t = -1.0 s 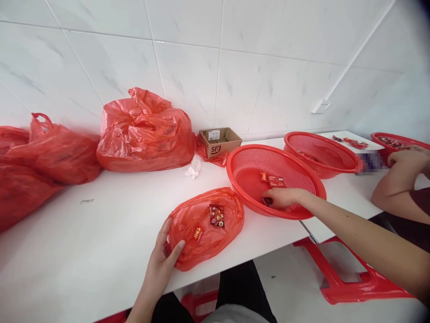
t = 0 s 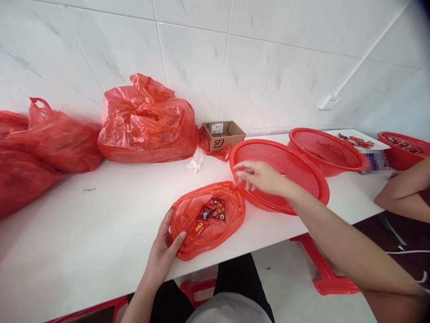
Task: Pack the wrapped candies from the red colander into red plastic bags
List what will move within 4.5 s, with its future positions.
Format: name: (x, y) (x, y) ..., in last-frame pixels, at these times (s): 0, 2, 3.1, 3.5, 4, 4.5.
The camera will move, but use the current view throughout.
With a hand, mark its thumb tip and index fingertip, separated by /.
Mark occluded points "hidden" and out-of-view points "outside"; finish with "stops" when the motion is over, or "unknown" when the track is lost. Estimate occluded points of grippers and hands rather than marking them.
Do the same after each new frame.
small red plastic bag: (205, 220) (201, 215) (199, 218) (199, 217) (190, 220) (173, 224)
red rectangular candy packet: (280, 177) (280, 177) (280, 177) (194, 213) (197, 211) (197, 211)
small red and gold candy: hidden (251, 181) (195, 196) (195, 196) hidden hidden
left hand: (182, 230)/(172, 209) (180, 230)/(169, 208) (181, 231)/(169, 209) (181, 232)/(169, 210) (170, 233)/(153, 213) (133, 244)/(126, 239)
right hand: (237, 174)/(232, 171) (254, 189)/(250, 184) (215, 197)/(206, 191) (203, 214)/(198, 207) (210, 199)/(206, 187) (215, 194)/(216, 180)

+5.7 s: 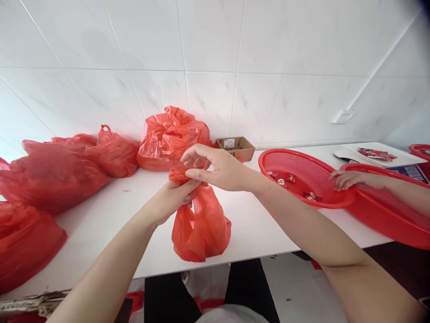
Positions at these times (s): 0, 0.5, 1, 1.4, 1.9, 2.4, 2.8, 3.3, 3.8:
small red plastic bag: (200, 224) (197, 208) (199, 222) (209, 202) (213, 214) (214, 215) (213, 213) (213, 212) (218, 222)
left hand: (203, 175)/(198, 188) (203, 197)/(205, 200) (191, 193)/(198, 183) (192, 218)/(198, 220) (201, 203)/(206, 203) (202, 206)/(206, 204) (196, 214)/(199, 221) (204, 200)/(213, 205) unknown
right hand: (186, 174)/(185, 169) (204, 174)/(196, 171) (202, 182)/(206, 190) (216, 173)/(218, 179) (218, 192)/(216, 196) (219, 195)/(219, 199) (228, 188)/(228, 195) (223, 191)/(225, 197) (203, 200)/(216, 198)

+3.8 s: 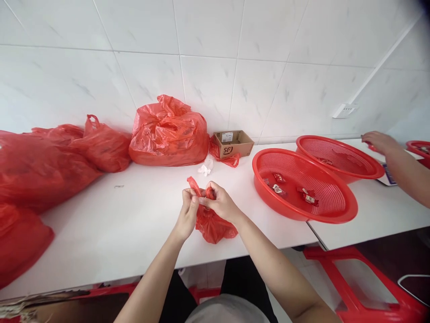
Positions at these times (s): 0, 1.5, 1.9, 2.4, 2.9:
small red plastic bag: (214, 222) (207, 235) (203, 223) (197, 219) (195, 226)
right hand: (198, 198)/(212, 196) (190, 188)/(195, 190) (206, 193)/(203, 179) (203, 208)/(197, 209) (200, 207)/(200, 209)

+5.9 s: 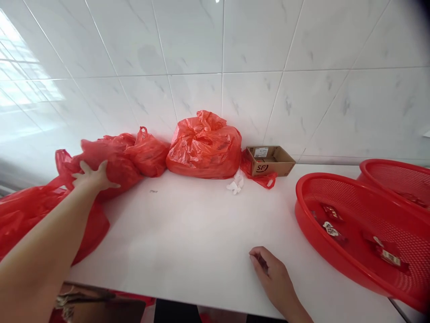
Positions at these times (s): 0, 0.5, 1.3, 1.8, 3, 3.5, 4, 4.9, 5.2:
large red bag stuffed with bags: (104, 168) (90, 145) (195, 195) (194, 207) (194, 216) (193, 221) (216, 246) (237, 232) (233, 232)
crumpled bunch of red plastic bags: hidden hidden (200, 184) (198, 193) (217, 196) (219, 208) (234, 192) (180, 180) (137, 185)
left hand: (128, 182)/(105, 161) (89, 142)/(78, 147) (207, 229)/(209, 215) (212, 260)/(213, 238) (159, 194)/(160, 186) (187, 217)/(191, 207) (217, 204)/(217, 200) (192, 194)/(185, 194) (161, 196)/(143, 188)
right hand: (253, 256)/(251, 261) (253, 256)/(251, 261) (257, 241)/(251, 238) (196, 209)/(194, 197) (254, 180)/(250, 173) unknown

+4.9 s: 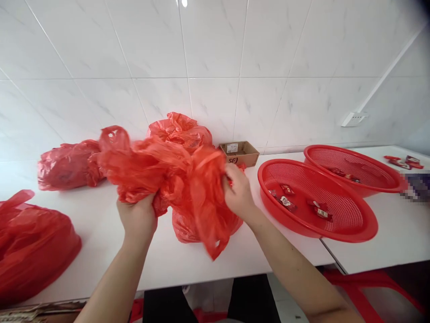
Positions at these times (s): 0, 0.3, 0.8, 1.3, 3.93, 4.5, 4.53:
large red bag stuffed with bags: (205, 211) (207, 216) (212, 214) (203, 208) (119, 188) stops
crumpled bunch of red plastic bags: (151, 175) (107, 180) (202, 188) (203, 193) hidden hidden hidden
small red plastic bag: hidden hidden hidden hidden (224, 224) (213, 219) (210, 220)
left hand: (163, 186)/(157, 186) (132, 187)/(113, 182) (192, 207)/(196, 196) (211, 207)/(207, 202) (193, 216)/(190, 222) (175, 216)/(167, 223) (172, 215)/(164, 221)
right hand: (221, 175)/(215, 170) (207, 202)/(209, 206) unknown

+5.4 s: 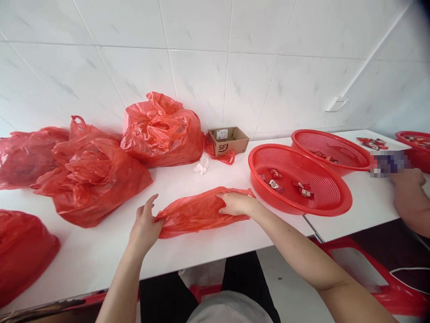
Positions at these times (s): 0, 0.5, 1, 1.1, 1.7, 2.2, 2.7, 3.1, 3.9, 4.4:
small red plastic bag: (200, 212) (212, 214) (219, 194) (214, 192) (213, 190) (214, 192) (219, 194) (215, 195) stops
red and white wrapped candy: (274, 185) (274, 185) (276, 176) (278, 166) (218, 187) (215, 189) stops
left hand: (165, 216)/(158, 196) (175, 213)/(176, 205) (198, 181)/(199, 179) (196, 180)/(195, 178) (195, 181)/(194, 175) (195, 183)/(194, 173) (204, 195)/(206, 189) (194, 194)/(198, 184) (197, 192)/(198, 189) (195, 194)/(193, 174)
right hand: (223, 209)/(218, 199) (265, 174)/(258, 165) (272, 176)/(270, 169) (272, 168)/(270, 163) (227, 185)/(221, 179) (222, 191)/(224, 190) (218, 192)/(219, 188) (221, 194)/(220, 190) (222, 190)/(222, 189) (220, 189)/(222, 184)

